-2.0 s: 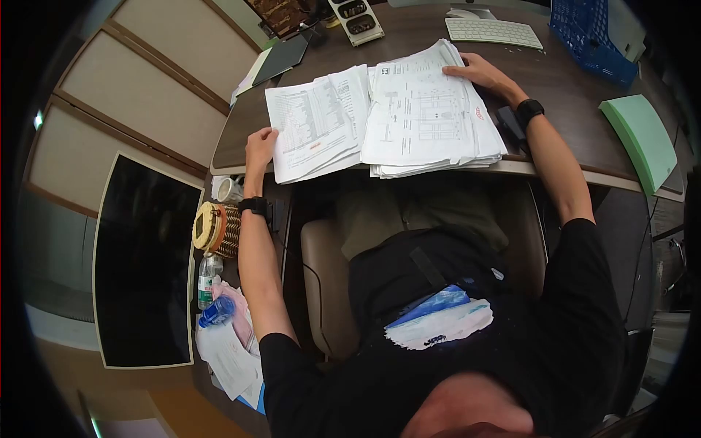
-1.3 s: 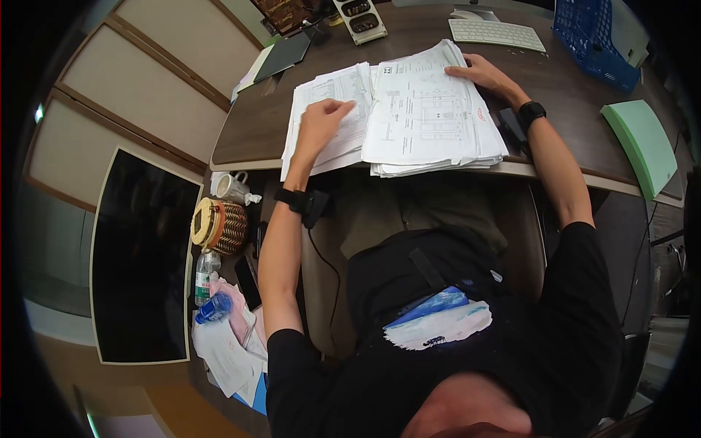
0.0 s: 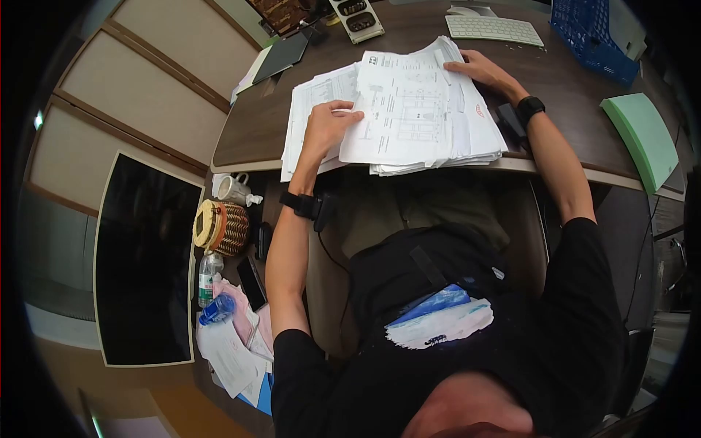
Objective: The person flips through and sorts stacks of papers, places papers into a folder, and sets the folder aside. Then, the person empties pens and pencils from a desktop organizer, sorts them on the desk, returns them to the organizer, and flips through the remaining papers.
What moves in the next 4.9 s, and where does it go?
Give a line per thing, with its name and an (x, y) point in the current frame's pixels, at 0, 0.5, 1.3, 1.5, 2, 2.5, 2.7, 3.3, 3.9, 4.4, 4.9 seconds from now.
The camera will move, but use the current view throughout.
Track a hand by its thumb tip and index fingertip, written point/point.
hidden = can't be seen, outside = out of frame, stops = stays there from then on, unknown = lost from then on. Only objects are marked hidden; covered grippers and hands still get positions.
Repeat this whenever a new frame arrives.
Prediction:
technical diagram sheet: (399, 109) (338, 99) (327, 113) (320, 112) (320, 112) (320, 112) (320, 112) (320, 112) (320, 112) hidden hidden
sheet with red handwriting: hidden (415, 108) (415, 108) (415, 108) (408, 107) (407, 106) (406, 105) (408, 103) (382, 87) (329, 91) (325, 115)
thick stack of papers: (460, 120) (443, 120) (443, 118) (441, 117) (446, 116) (444, 115) (445, 114) (448, 115) (450, 120) (443, 117) (436, 114)
left hand: (360, 115)/(353, 110) (300, 115)/(296, 115) (296, 121)/(290, 120) (325, 118)/(321, 119) (369, 122)/(366, 127) (366, 121)/(365, 127) (366, 122)/(365, 129) (365, 119)/(359, 120) (334, 111)/(331, 110) (287, 120)/(289, 120) (287, 130)/(284, 131)

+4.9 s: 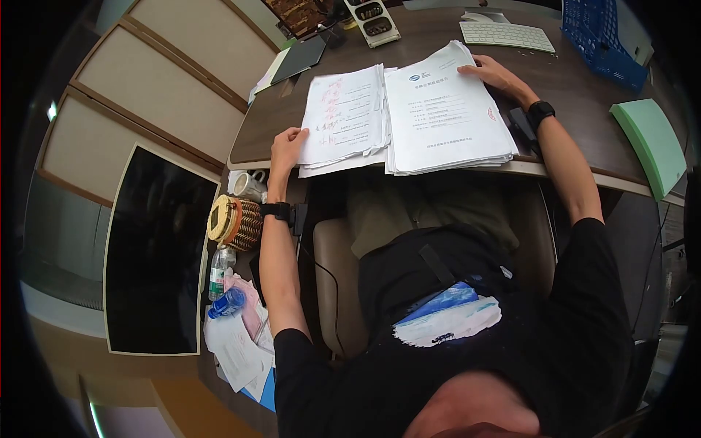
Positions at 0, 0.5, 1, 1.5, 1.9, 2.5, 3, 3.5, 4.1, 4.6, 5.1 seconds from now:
report with blue logo: (447, 112) (447, 112) (445, 112) (443, 110) (437, 106) (432, 100) (430, 104) (428, 105) (424, 106) (426, 107) (392, 85)
thick stack of papers: (450, 118) (450, 117) (450, 121) (450, 120) (492, 150) stops
left hand: (306, 130)/(302, 131) (402, 123)/(387, 123) (393, 122)/(382, 113) (392, 116)/(379, 104) (384, 110)/(377, 102) (378, 103)/(374, 97) (378, 106)/(380, 104) (377, 108)/(376, 103) (378, 107)/(379, 103) (390, 113)/(387, 107) (345, 93)/(346, 92)
right hand: (460, 70)/(457, 66) (463, 74)/(457, 65) (460, 73)/(456, 66) (460, 73)/(456, 65) (456, 68)/(463, 47) (458, 66)/(455, 70) (457, 68)/(457, 77) (457, 69)/(456, 78) (458, 70)/(461, 78) (456, 70)/(463, 79) (459, 62)/(458, 75)

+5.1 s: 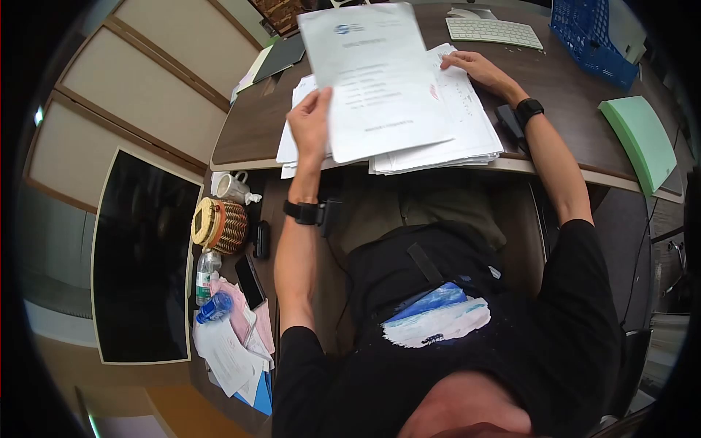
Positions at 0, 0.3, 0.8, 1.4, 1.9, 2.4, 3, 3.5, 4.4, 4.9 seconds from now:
report with blue logo: (375, 83) (308, 94) (324, 128) (324, 128) (324, 128) hidden hidden hidden hidden hidden
sheet with faint drawing: (462, 118) (462, 118) (462, 118) (462, 118) (424, 99) (326, 118) (310, 125) stops
form sheet with tables: hidden hidden hidden hidden hidden (426, 112) (426, 112) (424, 110) (336, 117) (370, 99)
thick stack of papers: (451, 134) (451, 134) (431, 117) (437, 117) (436, 117) (436, 119) (427, 125) (439, 121) (439, 124) (479, 129)
left hand: (327, 91)/(328, 90) (267, 106)/(271, 107) (329, 111)/(321, 104) (396, 108)/(371, 94) (378, 95)/(358, 79) (292, 116)/(279, 110) (359, 109)/(348, 102) (381, 105)/(368, 93) (288, 106)/(287, 108) (319, 89)/(317, 88)
right hand: (445, 58)/(444, 70) (445, 62)/(443, 70) (451, 65)/(443, 46) (449, 66)/(447, 45) (447, 64)/(447, 46) (447, 63)/(448, 45) (448, 65)/(451, 45) (446, 62)/(446, 45) (449, 64)/(451, 45) (447, 60)/(438, 49)

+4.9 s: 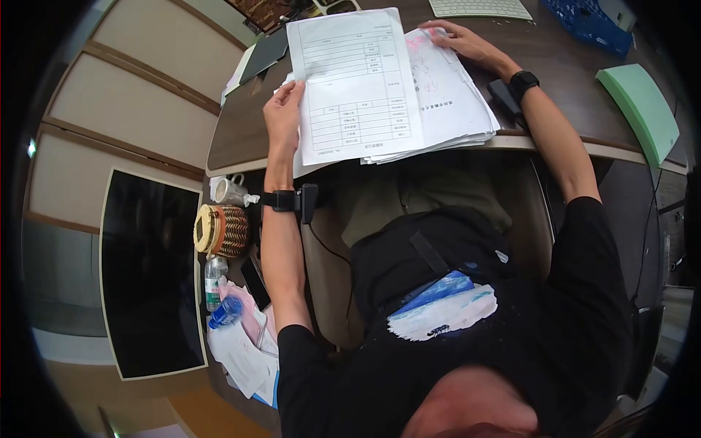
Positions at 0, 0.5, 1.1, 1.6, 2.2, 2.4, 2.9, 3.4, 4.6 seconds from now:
form sheet with tables: (355, 88) (400, 87) (332, 90) (310, 120) (295, 117) (295, 117) (295, 117) (295, 117) hidden
title sheet with pink stain: (446, 88) (446, 88) (446, 88) (446, 88) (421, 91) (419, 93) (406, 95) (386, 93) (309, 114)
thick stack of papers: (450, 99) (450, 99) (450, 99) (450, 99) (428, 95) (436, 99) (457, 102) (467, 99) (411, 97)
left hand: (302, 83)/(301, 82) (349, 79)/(344, 80) (293, 94)/(295, 96) (285, 120)/(278, 121) (373, 98)/(358, 90) (372, 100)/(355, 88) (359, 98)/(344, 87) (343, 95)/(330, 88) (346, 112)/(342, 102)
right hand: (432, 38)/(422, 28) (431, 48)/(434, 52) (429, 39)/(431, 51) (431, 46)/(429, 48) (434, 45)/(424, 25) (433, 46)/(424, 28) (433, 48)/(424, 28) (434, 49)/(425, 34) (431, 38)/(435, 23)

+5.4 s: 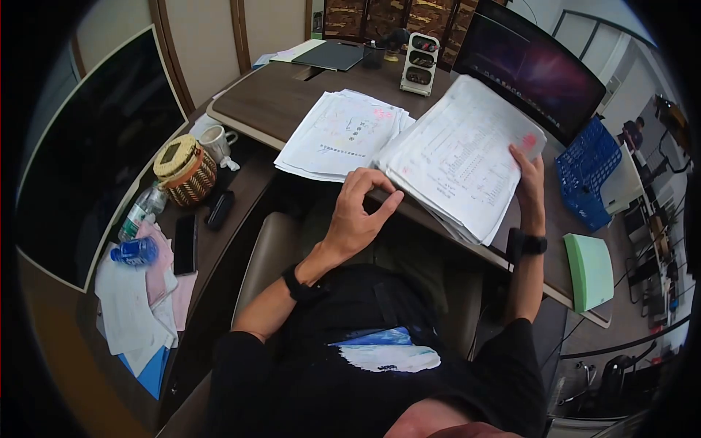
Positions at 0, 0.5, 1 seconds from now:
thick stack of papers: (462, 157) (426, 151) (368, 151)
left hand: (396, 197)/(389, 190) (448, 251)/(442, 207) (370, 203)/(367, 176)
right hand: (508, 148)/(507, 141) (483, 170)/(485, 152) (485, 236)/(454, 207)

